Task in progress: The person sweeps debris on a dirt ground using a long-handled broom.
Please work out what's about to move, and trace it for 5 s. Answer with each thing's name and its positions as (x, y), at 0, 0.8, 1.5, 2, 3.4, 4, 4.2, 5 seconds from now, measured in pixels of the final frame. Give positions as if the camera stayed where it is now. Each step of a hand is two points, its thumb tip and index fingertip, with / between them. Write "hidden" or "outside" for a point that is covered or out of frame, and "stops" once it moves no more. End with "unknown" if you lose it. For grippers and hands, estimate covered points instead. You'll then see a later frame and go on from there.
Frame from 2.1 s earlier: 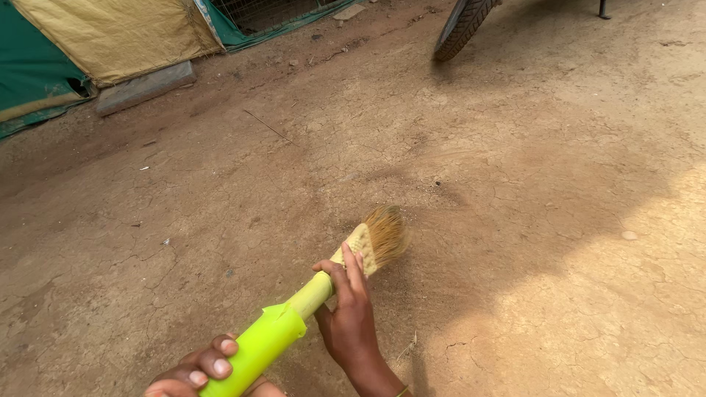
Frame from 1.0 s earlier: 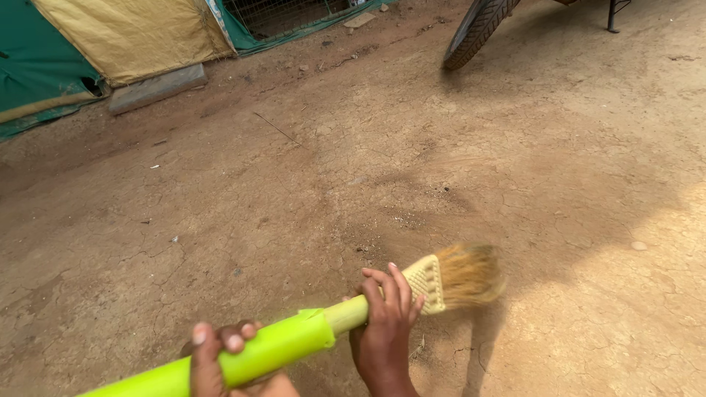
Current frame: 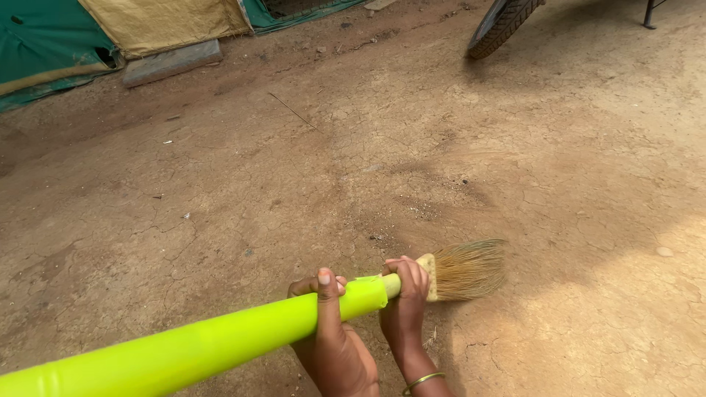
grass broom with lime-green handle: (370, 293) (376, 285) (349, 272) (385, 276) (395, 248) (433, 253) (387, 247) (487, 241)
left hand: (317, 276)/(325, 288) (302, 291)/(315, 293) (263, 329)/(282, 324) (337, 282)/(342, 284) (334, 289)/(350, 282) (398, 271)/(400, 265) (369, 280)/(366, 274) (449, 261)/(445, 257)
right hand: (384, 274)/(386, 275) (392, 270)/(394, 257) (357, 245)/(360, 233) (390, 261)/(398, 250) (394, 238)/(405, 214) (430, 249)/(437, 228) (385, 245)/(382, 220) (489, 232)/(499, 215)

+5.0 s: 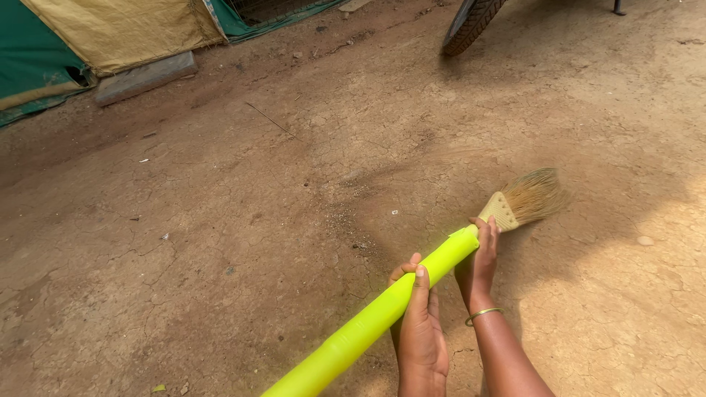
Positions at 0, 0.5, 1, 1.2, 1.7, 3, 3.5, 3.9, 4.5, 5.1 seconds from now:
grass broom with lime-green handle: (458, 245) (364, 251) (382, 245) (354, 261) (307, 252) (343, 293) (274, 299) (302, 313) (223, 376) (294, 337)
left hand: (416, 271)/(413, 266) (340, 305)/(336, 301) (341, 294)/(339, 288) (320, 309)/(319, 307) (212, 358)/(230, 351) (217, 340)/(230, 337) outside/(69, 388) (209, 335)/(183, 325) outside (187, 339)/(164, 344)
right hand: (463, 234)/(472, 216) (366, 248)/(358, 228) (385, 245)/(386, 218) (354, 261)/(354, 238) (315, 245)/(312, 221) (364, 280)/(361, 255) (295, 280)/(297, 267) (334, 308)/(338, 291) (260, 350)/(259, 315) (341, 325)/(337, 315)

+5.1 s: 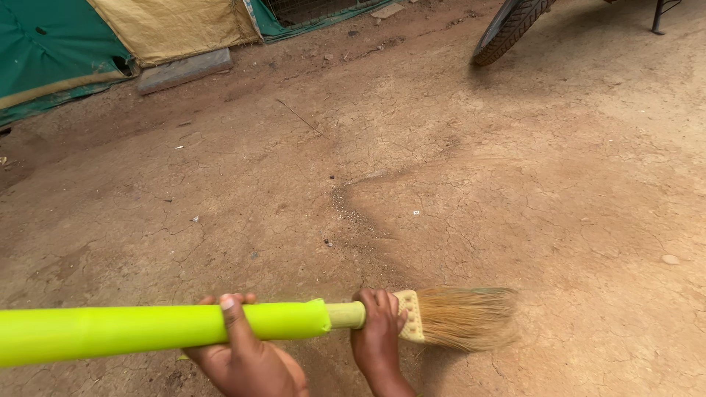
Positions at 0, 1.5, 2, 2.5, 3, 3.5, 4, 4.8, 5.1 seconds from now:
grass broom with lime-green handle: (314, 318) (332, 289) (305, 302) (312, 283) (414, 278) (262, 311) (180, 395) outside outside
left hand: (227, 303)/(206, 306) (204, 318)/(214, 320) (217, 320)/(221, 331) unknown
right hand: (356, 316)/(352, 306) (376, 261)/(377, 253) (338, 279)/(334, 271) (353, 263)/(339, 244) (459, 293)/(447, 274) (320, 299)/(317, 282) outside/(292, 359) outside outside

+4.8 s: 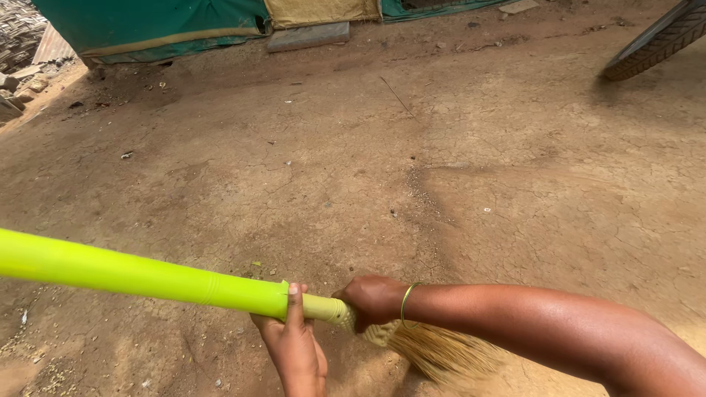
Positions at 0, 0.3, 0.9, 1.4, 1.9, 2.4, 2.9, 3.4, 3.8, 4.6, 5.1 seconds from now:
grass broom with lime-green handle: (276, 300) (220, 319) (252, 317) (237, 317) (258, 311) (285, 301) (272, 303) (297, 302) (235, 313) (216, 316) (126, 367)
left hand: (295, 292)/(269, 289) (237, 308)/(207, 307) (265, 304)/(243, 307) (248, 306)/(238, 305) (271, 303)/(248, 300) (298, 295)/(280, 291) (289, 296)/(269, 285) (303, 299)/(289, 290) (220, 311)/(207, 295) (239, 308)/(200, 303) (148, 343)/(86, 358)
right hand: (360, 334)/(339, 313) (317, 303)/(305, 294) (345, 326)/(324, 309) (346, 299)/(329, 289) (330, 285)/(322, 276) (366, 299)/(346, 287) (331, 261)/(327, 257) (365, 291)/(346, 278) (331, 303)/(315, 285) (292, 362)/(281, 330) (266, 357)/(255, 326)

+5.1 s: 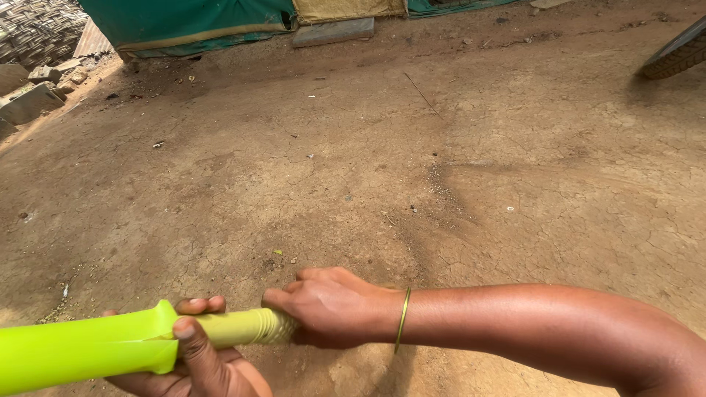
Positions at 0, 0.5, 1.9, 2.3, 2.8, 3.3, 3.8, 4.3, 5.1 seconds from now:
grass broom with lime-green handle: (163, 336) (249, 304) (262, 288) (259, 290) (253, 299) (282, 288) (263, 286) (216, 301) (225, 296)
left hand: (185, 315)/(128, 324) (270, 293)/(234, 291) (282, 286)/(244, 281) (279, 286)/(248, 281) (278, 291)/(244, 291) (298, 285)/(269, 279) (278, 284)/(251, 278) (228, 302)/(197, 291) (231, 298)/(204, 291)
right hand: (293, 339)/(283, 308) (327, 345)/(319, 317) (330, 272)/(322, 258) (350, 307)/(331, 286) (330, 266)/(319, 256) (344, 277)/(331, 266) (352, 300)/(335, 280) (310, 289)/(300, 273) (290, 276)/(280, 270)

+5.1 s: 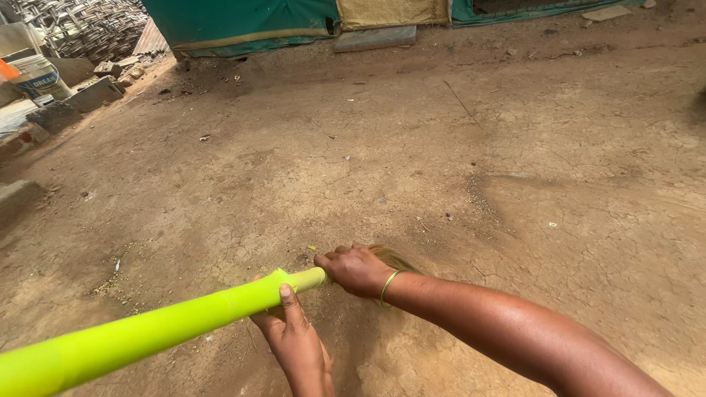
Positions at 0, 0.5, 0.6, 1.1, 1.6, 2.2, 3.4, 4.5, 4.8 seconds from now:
grass broom with lime-green handle: (274, 288) (187, 273) (176, 231) (357, 209) (405, 267) (456, 256) (481, 284) (444, 303) (392, 315)
left hand: (283, 290)/(256, 281) (206, 295)/(153, 280) (231, 273)/(171, 256) (344, 268)/(321, 231) (376, 307)/(380, 265) (411, 303)/(403, 263) (424, 288)/(388, 265) (388, 277)/(396, 277) (341, 320)/(353, 318)
right hand: (333, 274)/(324, 268) (272, 299)/(266, 265) (261, 291)/(259, 258) (334, 296)/(335, 270) (400, 282)/(391, 238) (450, 245)/(452, 244) (451, 282)/(469, 263) (411, 306)/(427, 286) (378, 327)/(378, 304)

